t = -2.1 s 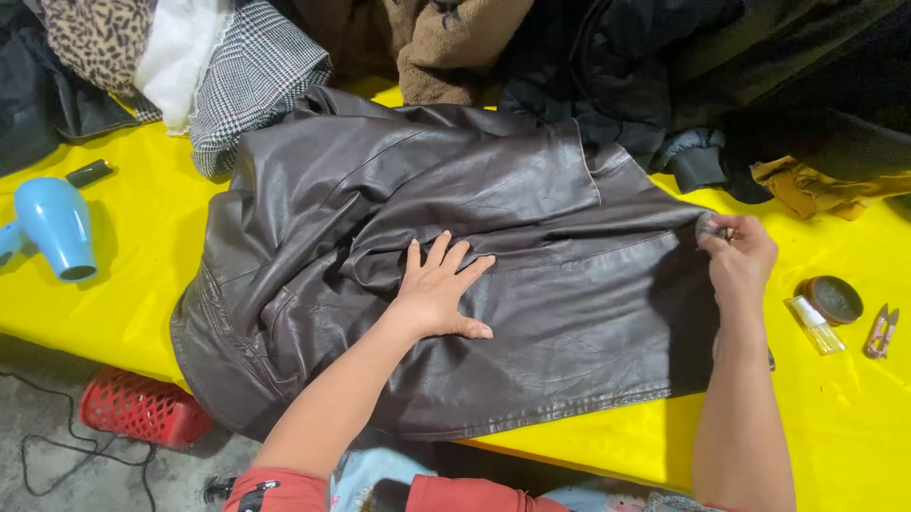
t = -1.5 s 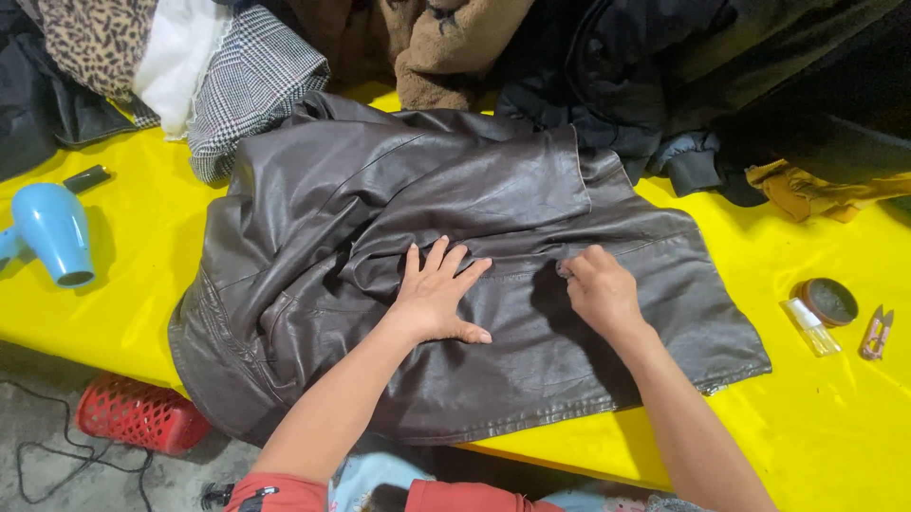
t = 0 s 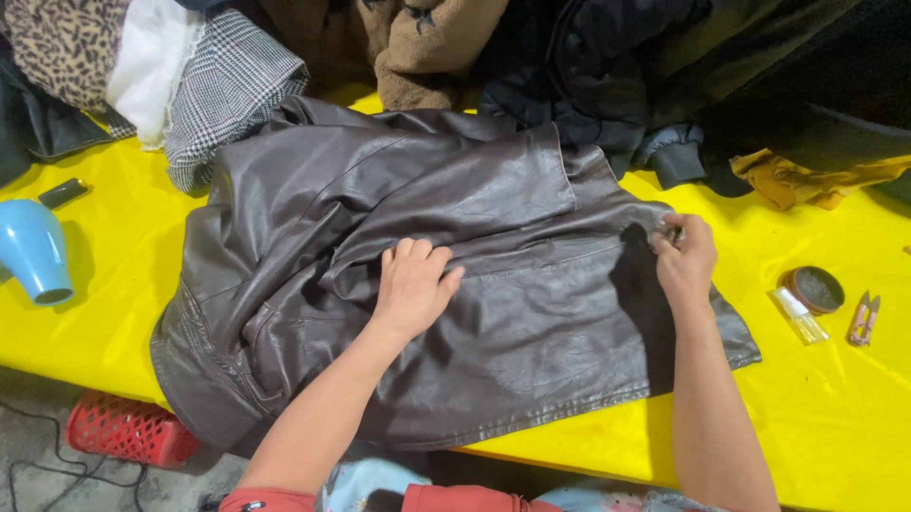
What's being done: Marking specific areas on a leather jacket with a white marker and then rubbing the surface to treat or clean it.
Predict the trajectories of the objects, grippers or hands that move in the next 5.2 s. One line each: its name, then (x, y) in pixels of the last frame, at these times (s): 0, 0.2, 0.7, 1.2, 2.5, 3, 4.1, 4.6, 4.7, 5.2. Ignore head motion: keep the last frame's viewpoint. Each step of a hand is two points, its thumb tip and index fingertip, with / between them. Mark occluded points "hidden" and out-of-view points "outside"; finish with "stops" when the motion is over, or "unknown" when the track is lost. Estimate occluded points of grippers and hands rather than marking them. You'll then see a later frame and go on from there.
small gray polishing cloth wad: (660, 233) (658, 227) (669, 221) (605, 240) (557, 258) (513, 275) (480, 281) (459, 289) (474, 279) (476, 286)
left hand: (458, 276)/(446, 260) (454, 271)/(447, 268) (449, 271)/(441, 274) (449, 269)/(445, 271) (445, 273)/(443, 280) (450, 274)/(443, 278) (448, 271)/(443, 280) (442, 267)/(448, 261) stops
right hand: (659, 235)/(669, 217) (656, 234)/(666, 216) (666, 231)/(683, 213) (613, 250)/(616, 240) (566, 266)/(563, 267) (530, 283)/(517, 279) (494, 288)/(484, 284) (470, 300)/(455, 291) (486, 290)/(471, 281) (489, 296)/(481, 294)

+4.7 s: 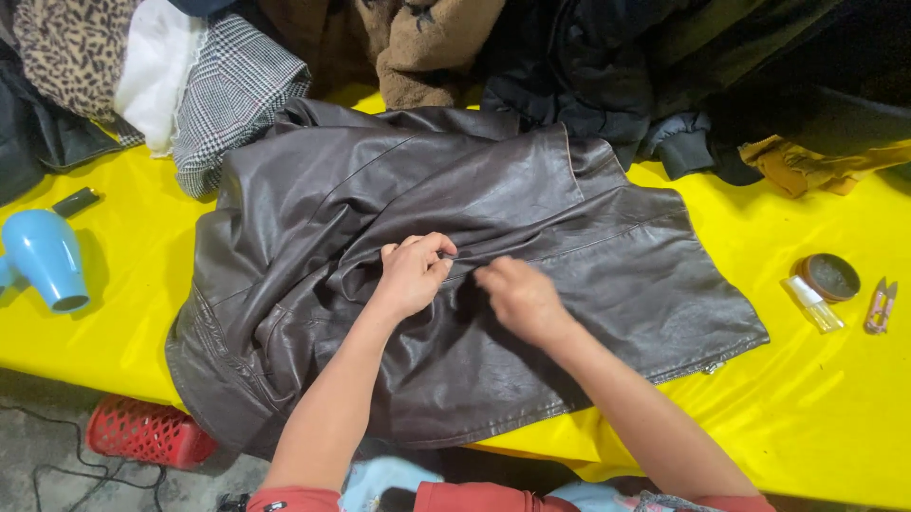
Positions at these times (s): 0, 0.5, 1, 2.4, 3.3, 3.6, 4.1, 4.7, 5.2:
small gray polishing cloth wad: (480, 276) (482, 283) (512, 271) (661, 217) (588, 245) (662, 222) (607, 238) (554, 255) (565, 252)
left hand: (447, 265)/(454, 259) (449, 267)/(453, 260) (458, 275)/(453, 274) stops
right hand: (492, 286)/(477, 278) (495, 292)/(487, 290) (527, 278)/(518, 274) (673, 228)/(665, 213) (599, 249)/(591, 242) (668, 229)/(667, 219) (618, 243)/(613, 234) (567, 260)/(561, 260) (581, 258)/(574, 258)

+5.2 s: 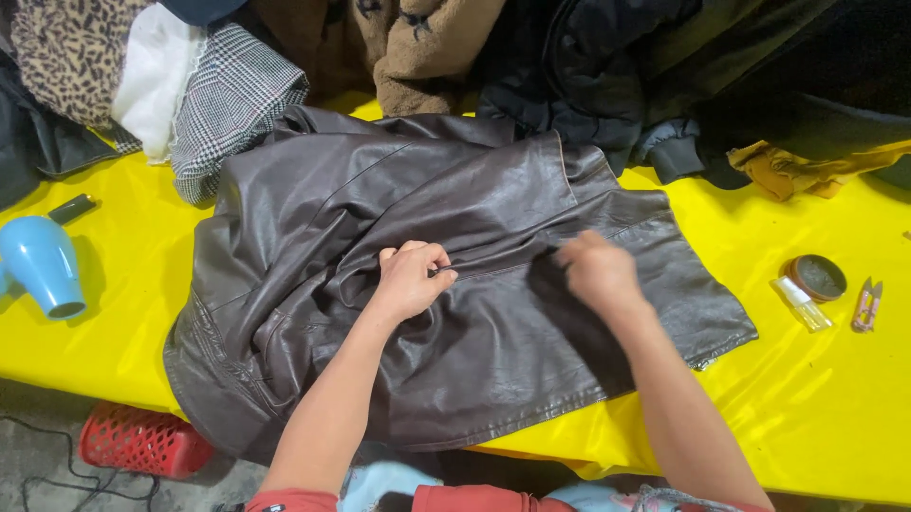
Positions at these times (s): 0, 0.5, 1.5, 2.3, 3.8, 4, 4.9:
small gray polishing cloth wad: (561, 256) (577, 261) (767, 295) (799, 276) (814, 284) stops
small clear spray bottle with white top: (801, 302) (801, 302) (809, 304) (825, 278) (599, 236) (575, 260) (687, 227)
left hand: (452, 281)/(447, 278) (452, 279)/(447, 276) (469, 305)/(463, 283) (466, 306)/(460, 284) (465, 324)/(456, 281) (463, 324)/(455, 281) (462, 308)/(456, 279)
right hand: (575, 262)/(569, 263) (590, 268)/(582, 268) (808, 315)/(820, 301) (794, 271)/(809, 287) (586, 243)/(604, 200) (568, 269)/(564, 237) (669, 222)/(690, 196)

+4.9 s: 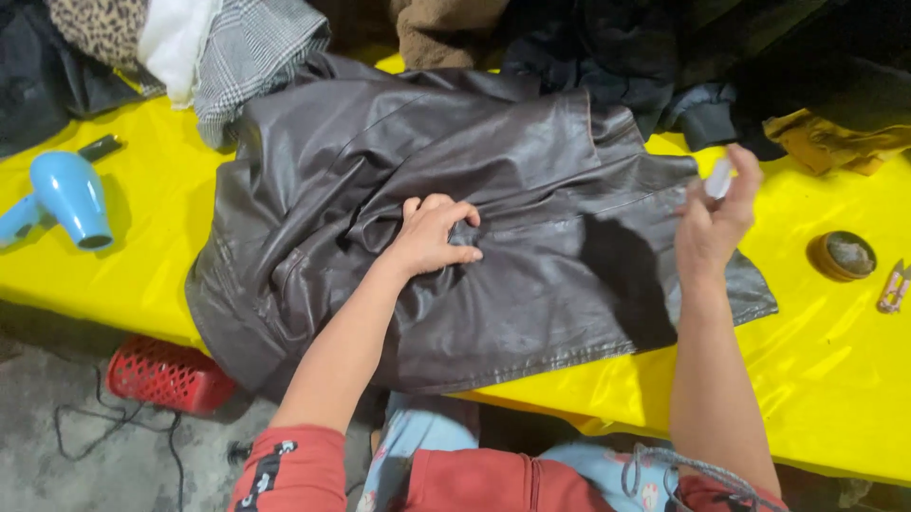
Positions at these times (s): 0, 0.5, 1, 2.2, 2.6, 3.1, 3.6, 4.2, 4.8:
small clear spray bottle with white top: (717, 182) (693, 182) (682, 179) (630, 194) (678, 197) (685, 191) (694, 200) (705, 194) (701, 196)
left hand: (477, 260)/(473, 231) (478, 254)/(472, 227) (474, 247)/(473, 228) (469, 243)/(473, 221) (468, 243)/(472, 222) (466, 242)/(474, 224) (468, 235)/(475, 220) (401, 387)/(435, 316) (403, 365)/(437, 309)
right hand: (697, 182)/(723, 153) (675, 182)/(709, 144) (667, 181)/(684, 149) (621, 201)/(629, 164) (666, 204)/(680, 168) (669, 196)/(678, 165) (680, 207)/(693, 180) (685, 199)/(689, 197) (685, 201)/(704, 172)

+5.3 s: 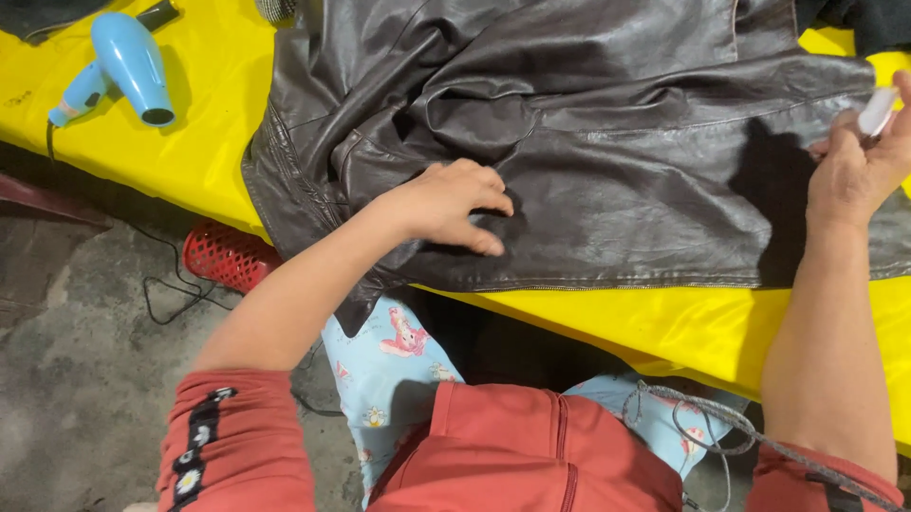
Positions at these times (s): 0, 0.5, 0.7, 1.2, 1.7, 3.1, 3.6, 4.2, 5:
dark brown leather jacket: (548, 114) (559, 124) (562, 125) (559, 129) (560, 128) (562, 130) (549, 131) (558, 123) (547, 125)
small clear spray bottle with white top: (877, 114) (833, 116) (836, 119) (840, 118) hidden hidden hidden outside (716, 130)
left hand: (498, 252)/(511, 214) (562, 195)/(542, 174) (561, 196)/(543, 179) (581, 183)/(591, 136) (575, 172)/(589, 144) (605, 233)/(621, 139) (571, 232)/(595, 136) (576, 237)/(599, 139) (530, 101)/(527, 52)
right hand: (845, 113)/(898, 74) (804, 123)/(834, 81) (806, 125)/(840, 81) (812, 125)/(833, 95) (862, 114)/(836, 156) unknown

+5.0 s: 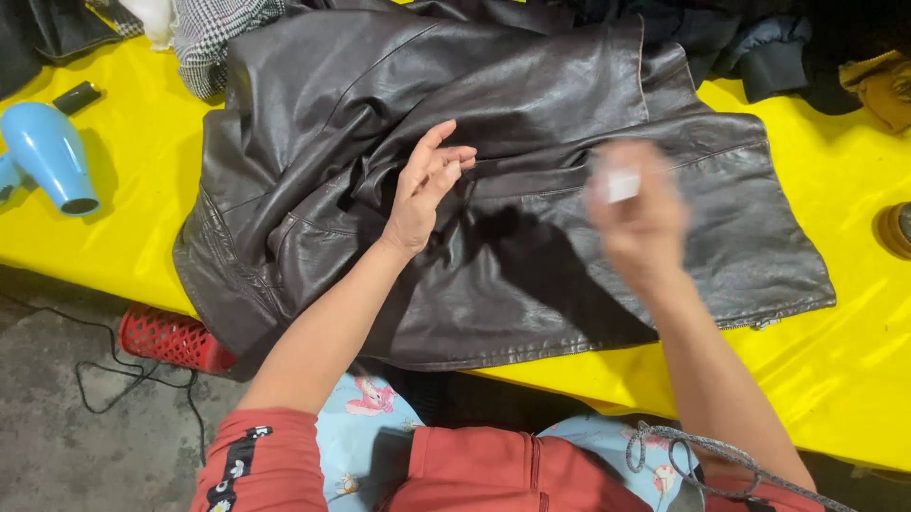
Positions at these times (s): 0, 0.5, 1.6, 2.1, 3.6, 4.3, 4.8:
small clear spray bottle with white top: (621, 186) (632, 172) (877, 88) (757, 117) (806, 180) (806, 127) (810, 135)
left hand: (455, 166)/(448, 121) (507, 235)/(507, 167) (491, 193)/(479, 187) (494, 268)/(491, 188) (528, 239)/(547, 191) (549, 267)/(559, 184) (548, 266)/(558, 183)
right hand: (606, 182)/(615, 155) (625, 180)/(626, 148) (831, 96)/(889, 78) (732, 121)/(765, 82) (790, 176)/(818, 157) (760, 138)/(795, 105) (782, 144)/(803, 114)

